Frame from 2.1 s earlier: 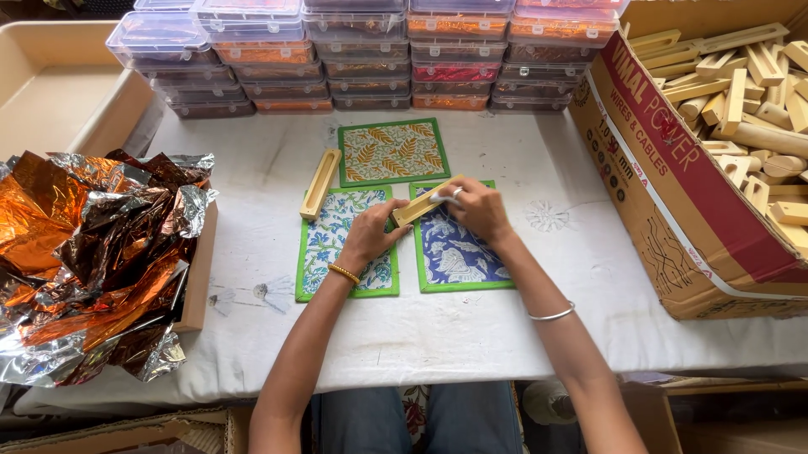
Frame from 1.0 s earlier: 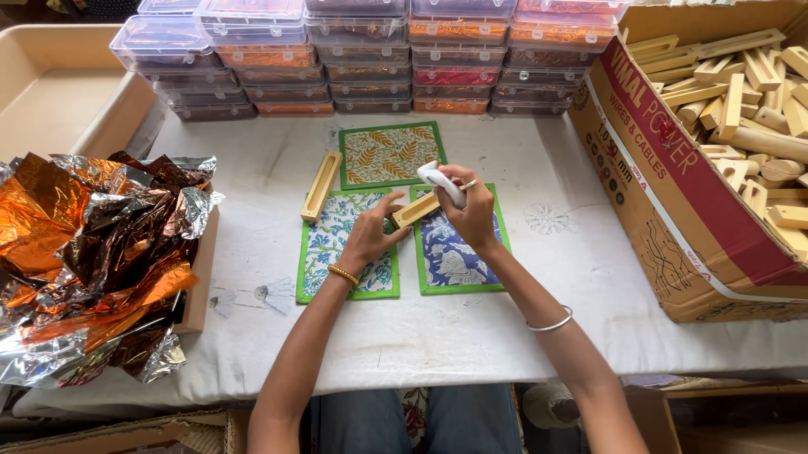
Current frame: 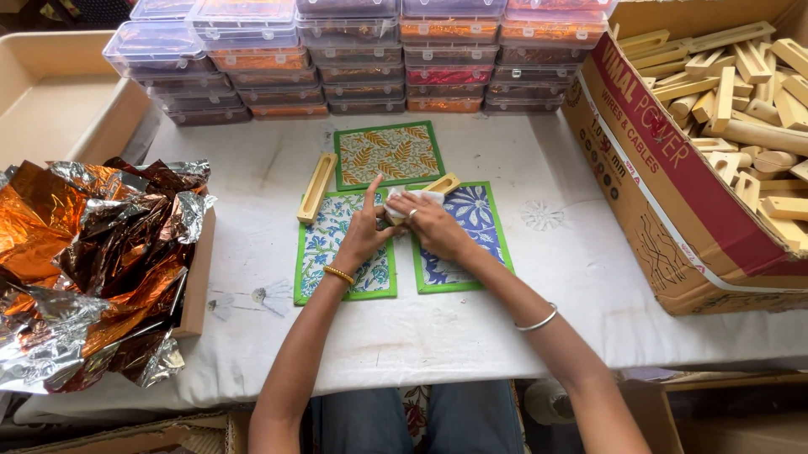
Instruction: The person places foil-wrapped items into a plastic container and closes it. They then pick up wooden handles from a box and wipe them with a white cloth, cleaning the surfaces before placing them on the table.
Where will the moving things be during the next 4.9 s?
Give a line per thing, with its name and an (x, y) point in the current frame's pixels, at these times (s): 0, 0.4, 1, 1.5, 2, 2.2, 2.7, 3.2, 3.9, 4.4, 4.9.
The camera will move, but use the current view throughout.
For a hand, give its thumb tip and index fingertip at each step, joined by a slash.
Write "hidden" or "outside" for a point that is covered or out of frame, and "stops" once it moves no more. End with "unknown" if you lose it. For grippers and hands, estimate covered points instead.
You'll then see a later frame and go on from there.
white cloth: (404, 202) (439, 190) (442, 184) (436, 186) (427, 193) (436, 185) (409, 190) (435, 183) (433, 184) (414, 196) (424, 186)
left hand: (404, 230)/(377, 174) (405, 231)/(385, 177) (402, 231)/(388, 179) (403, 231)/(388, 180) (403, 230)/(387, 179) (402, 229)/(394, 184) (401, 218)/(390, 219) (402, 215)/(395, 222) (405, 221)/(397, 220) (405, 221)/(397, 221) (391, 208)/(392, 192)
right hand: (410, 221)/(390, 198) (432, 202)/(421, 183) (432, 197)/(437, 175) (435, 194)/(433, 175) (418, 204)/(413, 185) (437, 191)/(438, 173) (414, 205)/(409, 185) (443, 189)/(436, 172) (440, 189)/(431, 174) (420, 203)/(409, 188) (431, 196)/(424, 177)

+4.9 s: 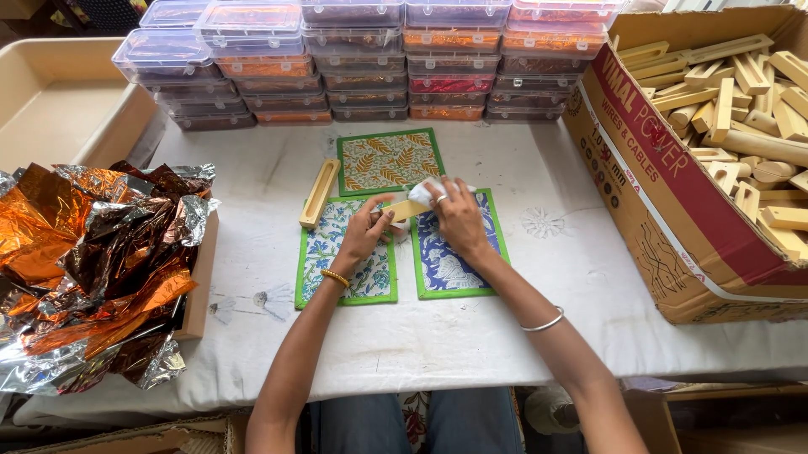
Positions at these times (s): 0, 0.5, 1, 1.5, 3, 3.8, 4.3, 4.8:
slotted wooden handle: (413, 207) (416, 206) (432, 202) (419, 209) (426, 205) (421, 206) (423, 202) (429, 205)
white cloth: (425, 192) (428, 193) (395, 209) (431, 193) (441, 187) (428, 192) (439, 185) (409, 200)
left hand: (392, 213)/(393, 198) (399, 221)/(397, 201) (398, 233)/(397, 217) (401, 233)/(400, 206) (403, 228)/(406, 204) (397, 210)/(401, 215) (399, 213)/(402, 219) (400, 217)/(400, 201)
right hand: (432, 201)/(426, 183) (434, 201)/(428, 183) (410, 225)/(385, 207) (447, 203)/(429, 185) (450, 195)/(441, 180) (440, 200)/(432, 184) (450, 193)/(440, 176) (421, 212)/(406, 191)

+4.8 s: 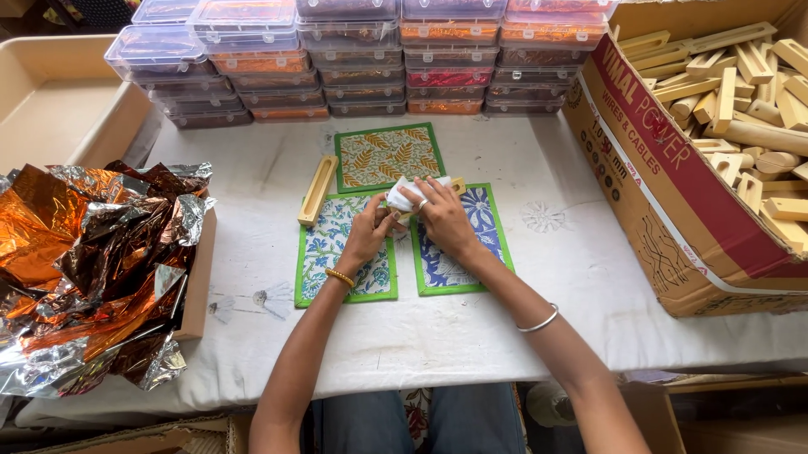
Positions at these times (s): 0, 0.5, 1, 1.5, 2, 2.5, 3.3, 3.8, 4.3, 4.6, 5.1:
white cloth: (405, 195) (418, 189) (448, 190) (407, 212) (430, 199) (420, 211) (408, 216) (421, 207) (432, 202) (415, 209) (425, 193)
left hand: (397, 213)/(396, 197) (402, 226)/(388, 183) (400, 221)/(401, 193) (400, 225)/(405, 196) (401, 225)/(401, 195) (403, 225)/(401, 196) (403, 228)/(404, 199) (402, 231)/(403, 202) (403, 232)/(404, 203) (404, 233)/(402, 203) (402, 228)/(396, 203)
right hand: (417, 208)/(401, 187) (427, 202)/(411, 185) (461, 190)/(451, 179) (416, 216)/(410, 205) (432, 206)/(433, 197) (416, 215)/(416, 202) (419, 213)/(412, 207) (438, 202)/(429, 198) (446, 198)/(441, 194) (419, 217)/(417, 210) (432, 202)/(419, 181)

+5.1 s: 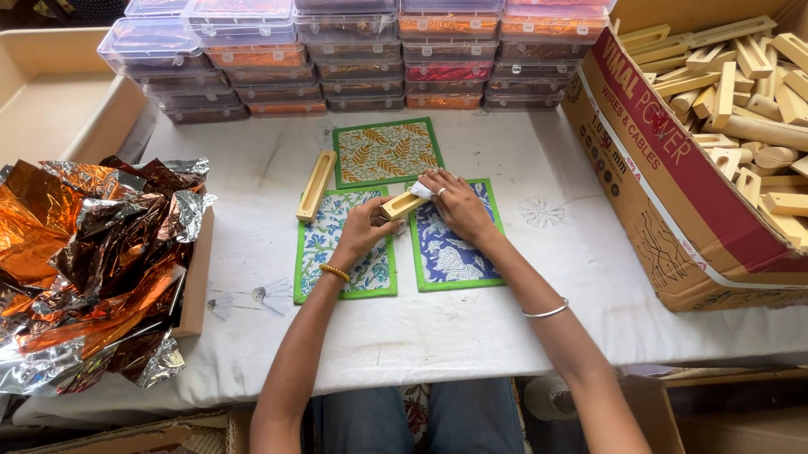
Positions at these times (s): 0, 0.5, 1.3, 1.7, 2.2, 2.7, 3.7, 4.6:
slotted wooden handle: (413, 199) (412, 198) (417, 204) (433, 199) (416, 203) (419, 199) (422, 195) (411, 200)
white cloth: (423, 189) (416, 193) (431, 191) (390, 214) (425, 188) (433, 186) (449, 170) (415, 189)
left hand: (400, 224)/(394, 198) (401, 227)/(397, 201) (399, 226)/(399, 201) (401, 230)/(398, 215) (401, 229)/(394, 190) (394, 224)/(391, 193) (395, 213)/(397, 196) (400, 218)/(394, 210)
right hand: (431, 198)/(418, 177) (423, 201)/(408, 180) (437, 195)/(432, 177) (402, 219)/(384, 196) (435, 194)/(425, 179) (444, 191)/(431, 176) (464, 175)/(455, 160) (426, 196)/(418, 177)

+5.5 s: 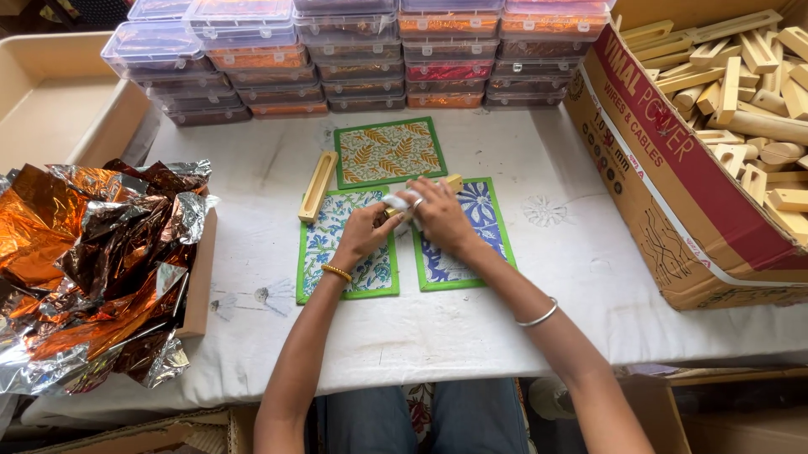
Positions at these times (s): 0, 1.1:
white cloth: (401, 201) (432, 178)
left hand: (401, 218)/(394, 217) (395, 216)/(397, 193)
right hand: (410, 210)/(399, 192) (444, 183)/(438, 170)

